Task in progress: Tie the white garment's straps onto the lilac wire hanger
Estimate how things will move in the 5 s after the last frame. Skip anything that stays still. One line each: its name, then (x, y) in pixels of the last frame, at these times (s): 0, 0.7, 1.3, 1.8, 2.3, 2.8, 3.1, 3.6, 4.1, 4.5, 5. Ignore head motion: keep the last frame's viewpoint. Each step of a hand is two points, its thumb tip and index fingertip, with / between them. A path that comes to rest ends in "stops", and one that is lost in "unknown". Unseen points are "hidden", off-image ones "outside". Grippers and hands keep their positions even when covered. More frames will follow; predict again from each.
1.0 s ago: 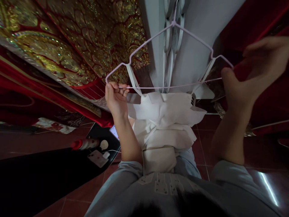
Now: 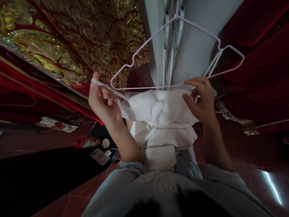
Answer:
lilac wire hanger: (177, 57) (168, 56) (176, 56) (180, 55) (179, 56) (179, 56) (180, 59) (176, 58) (173, 58) (173, 57) (174, 58)
left hand: (90, 81)/(94, 74) (116, 79)/(129, 89) (116, 78)/(130, 89) (123, 86)/(126, 87) (122, 84)/(110, 72) (120, 82)/(113, 72) (111, 90)/(106, 80) (112, 63)/(119, 71) (114, 74)/(123, 87) (112, 74)/(124, 88) (116, 82)/(129, 88)
right hand: (181, 95)/(182, 84) (211, 69)/(210, 57) (241, 80)/(252, 64) (190, 87)/(192, 83) (194, 88)/(195, 84) (193, 88)/(195, 84) (190, 90)/(193, 84) (185, 94)/(188, 86) (240, 73)/(247, 69) (208, 66)/(220, 55) (176, 100)/(176, 86)

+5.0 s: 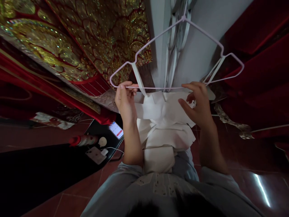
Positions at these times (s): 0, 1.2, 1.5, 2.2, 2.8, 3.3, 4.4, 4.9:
lilac wire hanger: (179, 60) (171, 58) (171, 59) (186, 58) (183, 60) (184, 59) (176, 62) (176, 63)
left hand: (119, 80)/(131, 87) (123, 76)/(136, 87) (122, 76)/(135, 89) (111, 87)/(110, 84) (123, 75)/(118, 74) (111, 73)/(123, 79) (109, 68)/(118, 83) (111, 71)/(118, 83)
right hand: (177, 101)/(178, 87) (204, 86)/(208, 79) (240, 66)/(233, 57) (202, 87)/(202, 85) (196, 89)/(199, 85) (200, 88)/(198, 84) (205, 68)/(224, 50) (204, 65)/(226, 37)

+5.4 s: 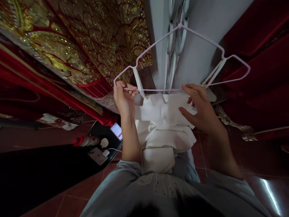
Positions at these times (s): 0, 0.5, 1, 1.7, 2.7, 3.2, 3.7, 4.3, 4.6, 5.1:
lilac wire hanger: (181, 64) (178, 63) (173, 64) (171, 65) (171, 62) (183, 64) (177, 63) (180, 63) (177, 61) (171, 62)
left hand: (115, 75)/(123, 87) (138, 86)/(143, 88) (126, 83)/(136, 89) (128, 82)/(137, 94) (125, 85)/(128, 84) (112, 88)/(112, 88) (123, 68)/(119, 77) (113, 65)/(116, 65) (113, 75)/(115, 73) (101, 68)/(104, 63)
right hand: (182, 108)/(181, 87) (177, 106)/(178, 90) (174, 108)/(175, 91) (198, 84)/(205, 82) (193, 84)/(187, 92) (195, 84)/(193, 92) (189, 88)/(187, 94) (190, 89)/(187, 93) (233, 82)/(237, 75) (220, 71)/(226, 65)

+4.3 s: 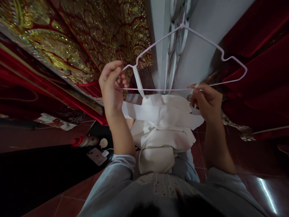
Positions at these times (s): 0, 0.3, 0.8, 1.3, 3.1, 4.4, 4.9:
lilac wire hanger: (181, 63) (177, 61) (172, 62) (174, 64) (175, 62) (183, 62) (187, 61)
left hand: (113, 65)/(116, 65) (113, 74)/(115, 73) (101, 67)/(104, 63) (103, 68)/(106, 63) (128, 81)/(139, 90) (133, 81)/(141, 92) (123, 90)/(115, 82)
right hand: (191, 89)/(188, 93) (233, 83)/(236, 76) (220, 72)/(226, 66) (208, 70)/(223, 55) unknown

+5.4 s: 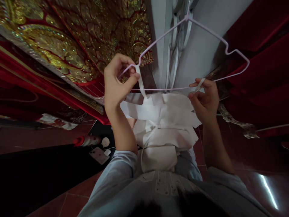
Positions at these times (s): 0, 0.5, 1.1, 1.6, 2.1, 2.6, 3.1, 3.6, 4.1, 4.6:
lilac wire hanger: (184, 60) (184, 58) (179, 60) (178, 61) (183, 60) (181, 60) (180, 60) (175, 59) (175, 60) (179, 60)
left hand: (138, 71)/(132, 67) (121, 78)/(131, 86) (117, 76)/(127, 90) (119, 74)/(128, 90) (118, 78)/(133, 89) (143, 88)/(149, 91) (115, 84)/(119, 82) (122, 82)/(132, 90) (122, 79)/(132, 91) (130, 82)/(137, 90)
right hand: (187, 96)/(194, 83) (190, 94)/(196, 82) (226, 70)/(237, 63) (206, 76)/(222, 59) (180, 98)/(176, 92) (178, 97)/(177, 96) (179, 98)/(177, 98) (202, 87)/(203, 82) (245, 70)/(258, 51) (183, 100)/(187, 84)

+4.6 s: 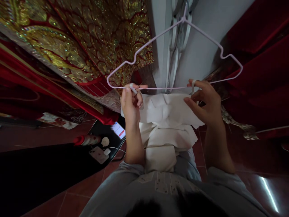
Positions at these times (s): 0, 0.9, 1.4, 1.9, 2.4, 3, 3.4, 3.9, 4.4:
lilac wire hanger: (178, 60) (184, 61) (178, 61) (178, 61) (178, 61) (180, 62) (172, 60) (173, 59) (175, 59)
left hand: (129, 82)/(136, 90) (132, 65)/(124, 64) (115, 76)/(122, 87) (116, 74)/(122, 85) (122, 80)/(127, 86) (94, 73)/(106, 68) (116, 77)/(126, 84) (120, 74)/(131, 91) (123, 77)/(133, 91)
right hand: (183, 100)/(186, 85) (188, 100)/(195, 82) (202, 81)/(211, 63) unknown

